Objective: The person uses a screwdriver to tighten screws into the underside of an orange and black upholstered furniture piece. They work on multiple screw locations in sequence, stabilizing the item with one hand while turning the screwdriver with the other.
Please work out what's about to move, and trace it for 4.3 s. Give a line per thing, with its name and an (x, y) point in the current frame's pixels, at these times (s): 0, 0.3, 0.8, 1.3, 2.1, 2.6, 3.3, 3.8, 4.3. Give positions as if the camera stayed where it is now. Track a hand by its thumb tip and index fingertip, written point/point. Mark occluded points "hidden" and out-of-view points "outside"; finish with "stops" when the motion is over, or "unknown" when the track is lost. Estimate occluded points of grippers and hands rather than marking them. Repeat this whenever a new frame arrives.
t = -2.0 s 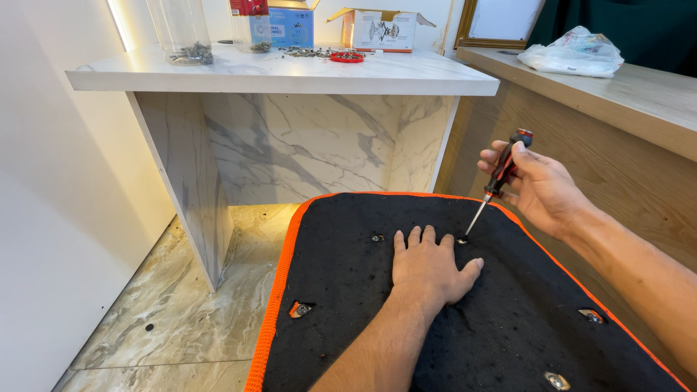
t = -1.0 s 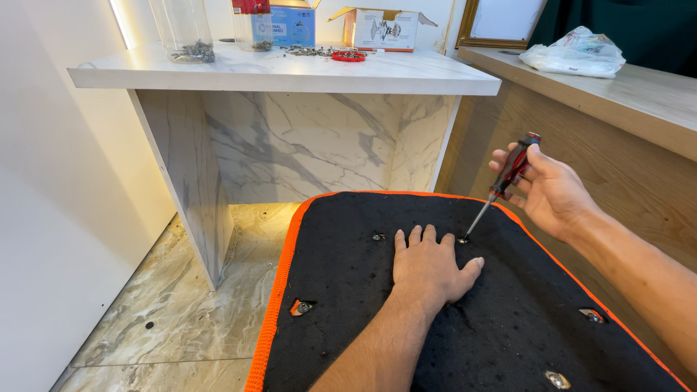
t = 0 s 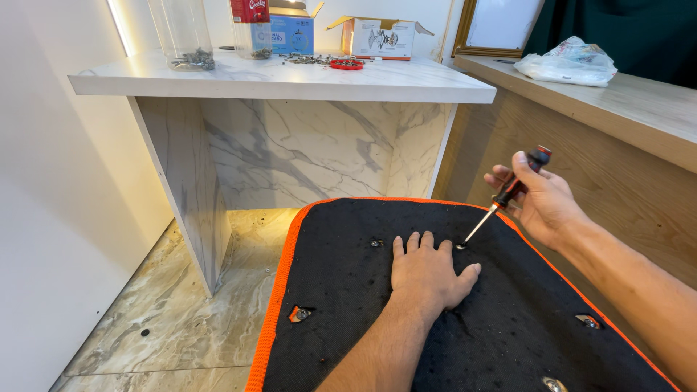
red and black screwdriver: (506, 194) (497, 189) (506, 192) (499, 190) (493, 187) (505, 194) (510, 194) (501, 190) (503, 192)
right hand: (519, 152)/(511, 164) (517, 155)/(504, 158) (508, 157)/(505, 162) (521, 157)/(503, 163) (504, 164)/(499, 164) (511, 162)/(506, 164) (519, 153)/(521, 153) (516, 156)/(509, 152) (511, 157)/(512, 159)

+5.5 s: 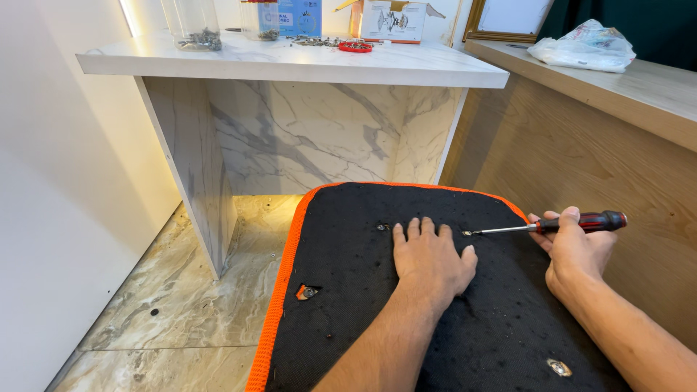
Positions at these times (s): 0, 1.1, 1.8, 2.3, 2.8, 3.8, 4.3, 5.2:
red and black screwdriver: (550, 225) (460, 211) (447, 205) (442, 194) (387, 164) (379, 164) (387, 165) (389, 164)
left hand: (469, 250)/(438, 226) (409, 253)/(376, 236) (399, 251)/(378, 240) (399, 249)/(378, 239) (398, 248)/(378, 238) (401, 246)/(381, 239) (404, 246)/(383, 244) (401, 242)/(362, 217)
right hand: (572, 210)/(573, 218) (480, 189)/(484, 196) (462, 182)/(473, 188) (452, 171)/(466, 173) (377, 152)/(380, 102) (365, 156)/(373, 110) (376, 155)/(383, 104) (377, 161)/(386, 110)

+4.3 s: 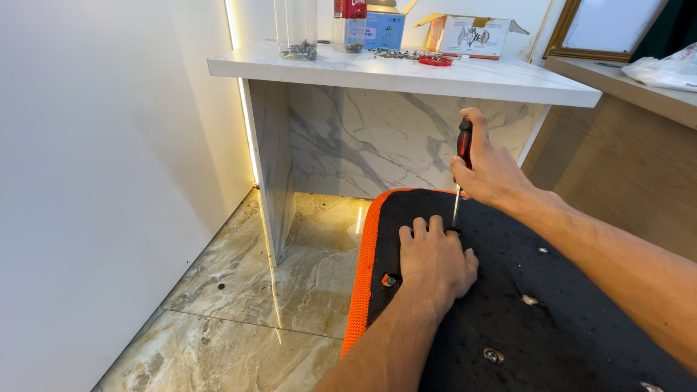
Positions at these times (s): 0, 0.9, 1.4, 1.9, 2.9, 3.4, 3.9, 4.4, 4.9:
red and black screwdriver: (462, 171) (463, 170) (464, 168) (454, 170) (453, 172) (442, 172) (452, 170) stops
left hand: (471, 253)/(447, 249) (467, 249)/(428, 220) (465, 251)/(430, 226) (462, 249)/(428, 228) (460, 251)/(429, 231) (459, 250)/(428, 232) (461, 249)/(429, 232) (460, 250)/(434, 235) (458, 249)/(439, 234)
right hand: (451, 160)/(465, 111) (451, 167)/(467, 117) (454, 160)/(472, 108) (442, 170)/(453, 113) (444, 161)/(451, 112) (434, 167)/(424, 120) (436, 165)/(450, 114) (447, 157)/(465, 111) (444, 161)/(452, 111)

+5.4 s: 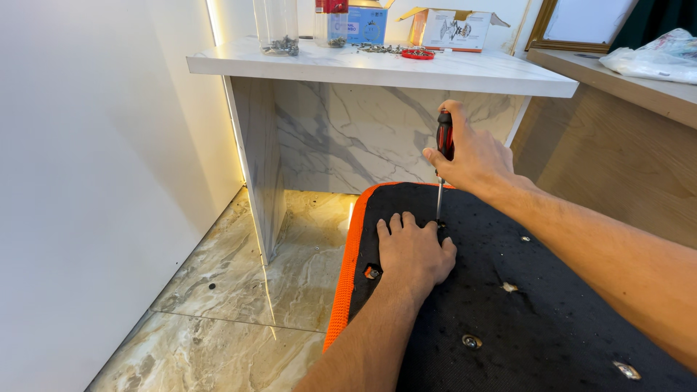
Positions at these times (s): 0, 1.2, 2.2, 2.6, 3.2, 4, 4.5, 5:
red and black screwdriver: (443, 164) (443, 163) (442, 163) (443, 165) (444, 162) (580, 257) (607, 281) (637, 280)
left hand: (448, 241)/(428, 230) (448, 242)/(427, 228) (447, 242)/(411, 220) (448, 242)/(411, 219) (447, 241)/(429, 228) (449, 245)/(432, 225) (424, 234)/(376, 203) (424, 238)/(372, 205)
right hand: (430, 156)/(448, 114) (433, 151)/(449, 113) (428, 157)/(445, 116) (430, 157)/(444, 114) (432, 152)/(441, 104) (585, 227)/(584, 240) (618, 260)/(625, 261) (655, 259)/(646, 274)

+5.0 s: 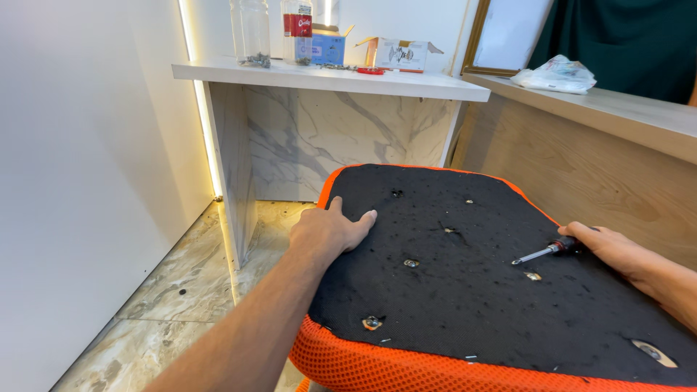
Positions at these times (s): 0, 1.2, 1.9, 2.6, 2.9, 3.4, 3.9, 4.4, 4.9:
red and black screwdriver: (555, 248) (548, 257) (530, 236) outside (654, 206) (638, 196) (629, 202) (537, 183) (426, 194)
orange and black seat cushion: (457, 259) (455, 274) (457, 273) (454, 270) (453, 266) (453, 265) (453, 271) (461, 281) (469, 282)
left hand: (374, 215)/(334, 195) (350, 231)/(315, 214) (489, 264)/(460, 214) (543, 287)/(515, 259) (542, 285)/(526, 260) (576, 314)/(564, 285) (577, 327)/(557, 291) (484, 316)/(447, 278) (373, 287)/(377, 270)
right hand: (563, 228)/(563, 244) (572, 234)/(593, 253) (562, 249)/(568, 234) outside outside/(690, 111) (614, 187)/(636, 109) (631, 188)/(599, 189) (544, 172)/(512, 169) (423, 174)/(409, 164)

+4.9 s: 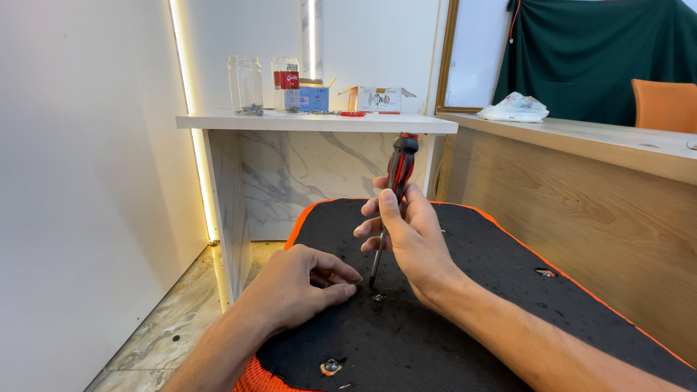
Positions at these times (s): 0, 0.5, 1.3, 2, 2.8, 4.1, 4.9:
red and black screwdriver: (391, 209) (401, 211) (407, 209) (425, 205) (378, 202) (409, 203) (418, 198)
orange and black seat cushion: (433, 285) (438, 282) (446, 282) (454, 281) (450, 278) (438, 283) (430, 289)
left hand: (349, 294)/(354, 280) (369, 296)/(376, 283) (384, 297)/(381, 283) (391, 296)/(389, 280) (391, 290)/(385, 278) (400, 282)/(388, 262) (407, 265)/(391, 259)
right hand: (386, 191)/(376, 186) (399, 191)/(386, 186) (402, 190)/(391, 186) (417, 186)/(407, 182) (379, 177)/(363, 186) (426, 171)/(395, 177) (419, 180)/(406, 174)

